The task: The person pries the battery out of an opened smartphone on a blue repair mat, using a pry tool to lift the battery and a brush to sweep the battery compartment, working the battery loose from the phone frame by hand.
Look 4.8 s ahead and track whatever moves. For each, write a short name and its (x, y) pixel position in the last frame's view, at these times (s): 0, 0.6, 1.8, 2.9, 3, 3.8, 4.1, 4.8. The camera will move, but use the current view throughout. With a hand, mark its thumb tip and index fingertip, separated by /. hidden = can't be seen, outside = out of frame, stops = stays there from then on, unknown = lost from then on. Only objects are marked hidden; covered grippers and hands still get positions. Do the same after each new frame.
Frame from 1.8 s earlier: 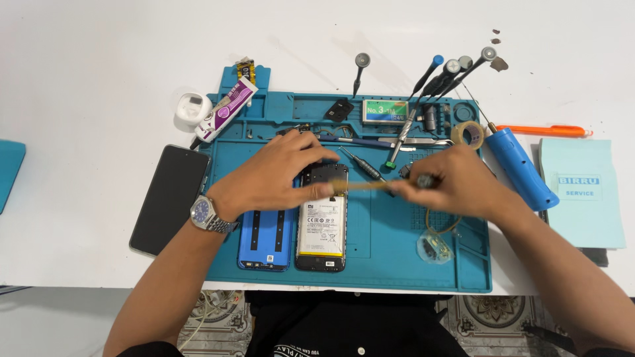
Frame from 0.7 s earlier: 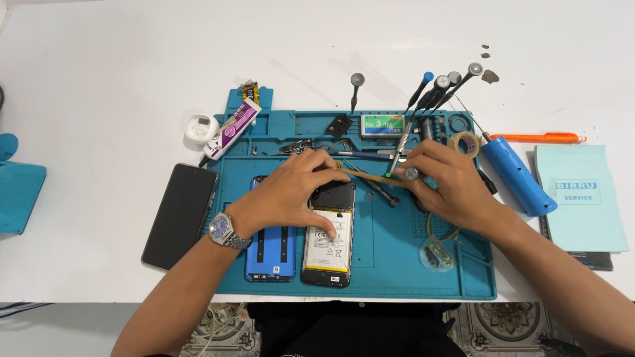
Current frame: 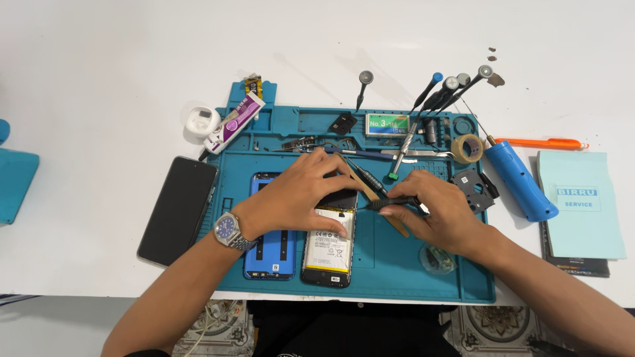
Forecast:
black screwdriver with silver cap: (389, 202) (359, 202) (302, 222) (308, 210) (304, 209) (328, 214) (344, 216) (343, 198)
opened smartphone with exposed battery: (330, 234) (313, 229) (271, 247) (283, 236) (277, 236) (302, 236) (311, 234) (307, 216)
left hand: (344, 243)/(362, 193) (325, 234)/(339, 204) (298, 239)/(305, 217) (309, 224)/(306, 207) (304, 224)/(300, 207) (326, 223)/(333, 209) (339, 227)/(345, 211) (308, 198)/(337, 193)
right hand: (385, 214)/(394, 196) (359, 212)/(365, 197) (314, 232)/(303, 218) (327, 227)/(308, 212) (324, 225)/(304, 210) (345, 231)/(335, 209) (353, 228)/(355, 211) (350, 207)/(358, 191)

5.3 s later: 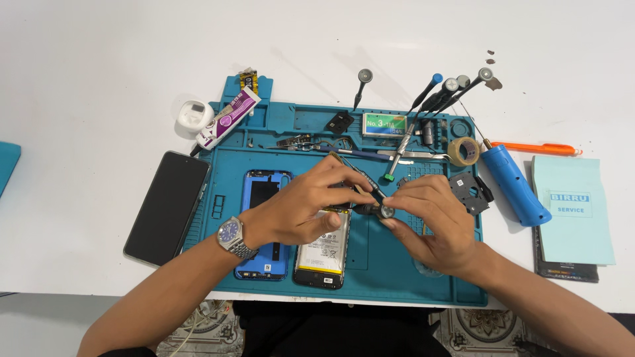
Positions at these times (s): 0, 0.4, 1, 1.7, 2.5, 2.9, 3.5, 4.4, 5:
black screwdriver with silver cap: (371, 209) (349, 216) (313, 225) (329, 196) (337, 204) (343, 202) (342, 206) (332, 209) (344, 184)
opened smartphone with exposed battery: (322, 236) (297, 245) (284, 262) (298, 232) (300, 236) (304, 235) (305, 236) (301, 246) (294, 245)
left hand: (337, 224)/(363, 209) (329, 233)/(326, 221) (310, 223)/(305, 214) (321, 200)/(337, 191) (320, 253)/(333, 189) (322, 245)/(309, 207) (325, 273)/(354, 177) (323, 255)/(337, 188) (321, 238)/(330, 184)
right hand: (383, 221)/(391, 200) (362, 225)/(365, 208) (327, 223)/(317, 210) (340, 200)/(335, 185) (343, 207)/(348, 199) (350, 202)/(353, 194) (348, 214)/(357, 209) (340, 231)/(340, 207) (349, 196)/(361, 172)

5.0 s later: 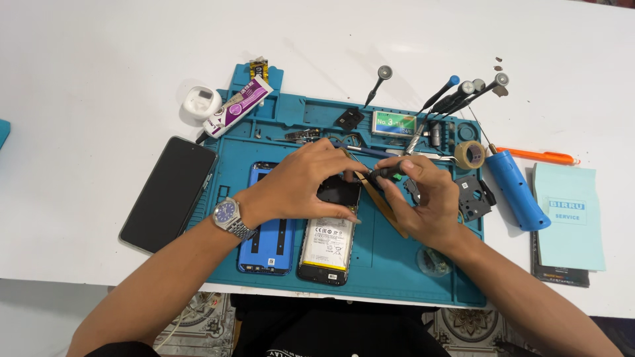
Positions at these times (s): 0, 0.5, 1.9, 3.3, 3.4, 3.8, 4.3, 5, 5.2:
black screwdriver with silver cap: (382, 175) (379, 171) (376, 177) (368, 185) (366, 182) (372, 183) (376, 186) (370, 198) (387, 181)
opened smartphone with exposed battery: (328, 231) (326, 229) (330, 231) (333, 231) (335, 234) (338, 234) (342, 234) stops
left hand: (354, 226)/(365, 174) (353, 217)/(360, 174) (357, 218)/(359, 176) (351, 173)/(327, 175) (353, 174)/(335, 179) (354, 174)/(339, 177) (354, 175)/(353, 173) (358, 179)/(363, 160) (358, 181)/(361, 156)
right hand: (383, 187)/(404, 163) (375, 185)/(394, 161) (379, 193)/(394, 171) (374, 197)/(391, 176) (371, 193)/(390, 174) (372, 194)/(387, 172) (369, 196)/(390, 175) (369, 216)/(384, 191) (382, 197)/(400, 171)

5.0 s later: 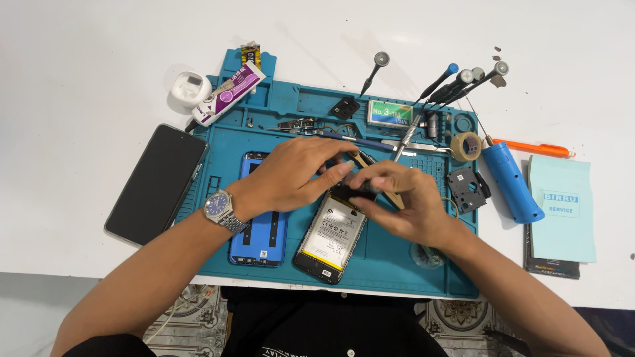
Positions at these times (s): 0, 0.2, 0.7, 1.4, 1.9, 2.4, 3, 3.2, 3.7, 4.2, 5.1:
black screwdriver with silver cap: (359, 189) (376, 172) (364, 170) (353, 183) (350, 181) (346, 189) (340, 189) (342, 187) (348, 201) (353, 186) (368, 158)
left hand: (348, 170)/(353, 151) (347, 172)/(351, 148) (344, 170)/(351, 141) (345, 169)/(350, 146) (345, 165)/(351, 146) (340, 159)/(349, 151) (340, 163)/(349, 154) (340, 161)/(350, 152) (343, 163)/(352, 153) (341, 164)/(352, 153) (340, 167)/(350, 153)
right hand: (358, 207)/(372, 182) (371, 188)/(388, 162) (371, 194)/(379, 163) (357, 195)/(373, 173) (348, 194)/(365, 169) (346, 205)/(356, 182) (341, 206)/(353, 179) (343, 203)/(354, 174) (341, 220)/(358, 201) (349, 198)/(360, 173) (365, 173)/(383, 151)

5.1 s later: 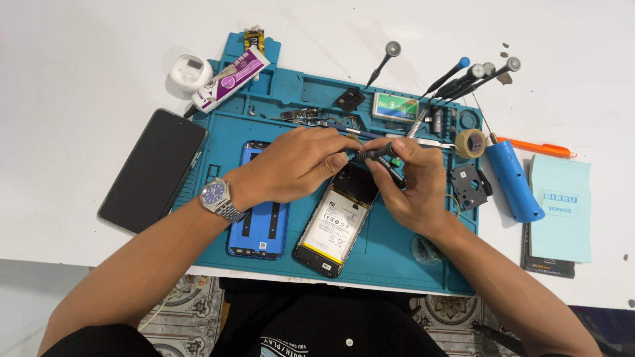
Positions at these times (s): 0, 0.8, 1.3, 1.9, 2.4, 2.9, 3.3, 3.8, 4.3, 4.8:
black screwdriver with silver cap: (375, 154) (378, 157) (378, 170) (385, 157) (378, 158) (393, 169) (342, 232) (327, 239) (297, 255) (316, 231)
opened smartphone with exposed battery: (336, 221) (347, 222) (357, 219) (360, 216) (349, 218) (337, 212) (335, 210) (334, 211) (337, 205) (344, 195)
left hand: (347, 161)/(356, 148) (355, 164)/(372, 141) (357, 150)/(374, 143) (367, 157)/(363, 170) (359, 157)/(361, 157) (337, 149)/(367, 150) (342, 146)/(360, 157) (339, 148)/(358, 159) (345, 153)/(358, 163) (354, 142)/(366, 151)
right hand: (371, 169)/(393, 147) (376, 169)/(396, 147) (372, 173)/(389, 158) (385, 159)/(397, 150) (385, 159)/(395, 150) (399, 171)/(408, 166) (367, 221)/(343, 228) (339, 243)/(343, 235) (300, 253)/(315, 230) (349, 226)/(336, 216)

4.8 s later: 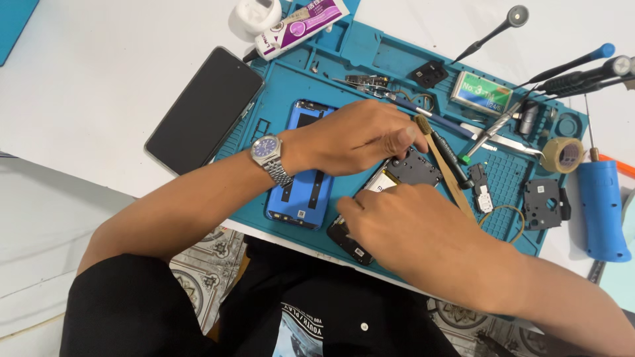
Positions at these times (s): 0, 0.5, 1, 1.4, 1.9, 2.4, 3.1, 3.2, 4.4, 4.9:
black screwdriver with silver cap: (342, 227) (343, 225) (356, 230) hidden hidden hidden hidden hidden hidden hidden
opened smartphone with exposed battery: (383, 196) (388, 194) (388, 200) (386, 198) (382, 199) (381, 196) (397, 201) (401, 202) (392, 205) (386, 201)
left hand: (412, 142)/(420, 149) (415, 138)/(420, 150) (416, 139)/(420, 152) (414, 141)/(418, 153) (414, 140)/(415, 153) (413, 141)/(403, 156) (415, 143)/(417, 150) (415, 145)/(418, 152) (387, 210)/(425, 191) (382, 210)/(411, 200)
right hand: (379, 230)/(368, 217) (381, 236)/(371, 219) (376, 258)/(362, 238) (350, 243)/(375, 235) (356, 252)/(385, 238) (359, 242)/(384, 230) (356, 252)/(362, 244) (354, 251)/(363, 243) unknown

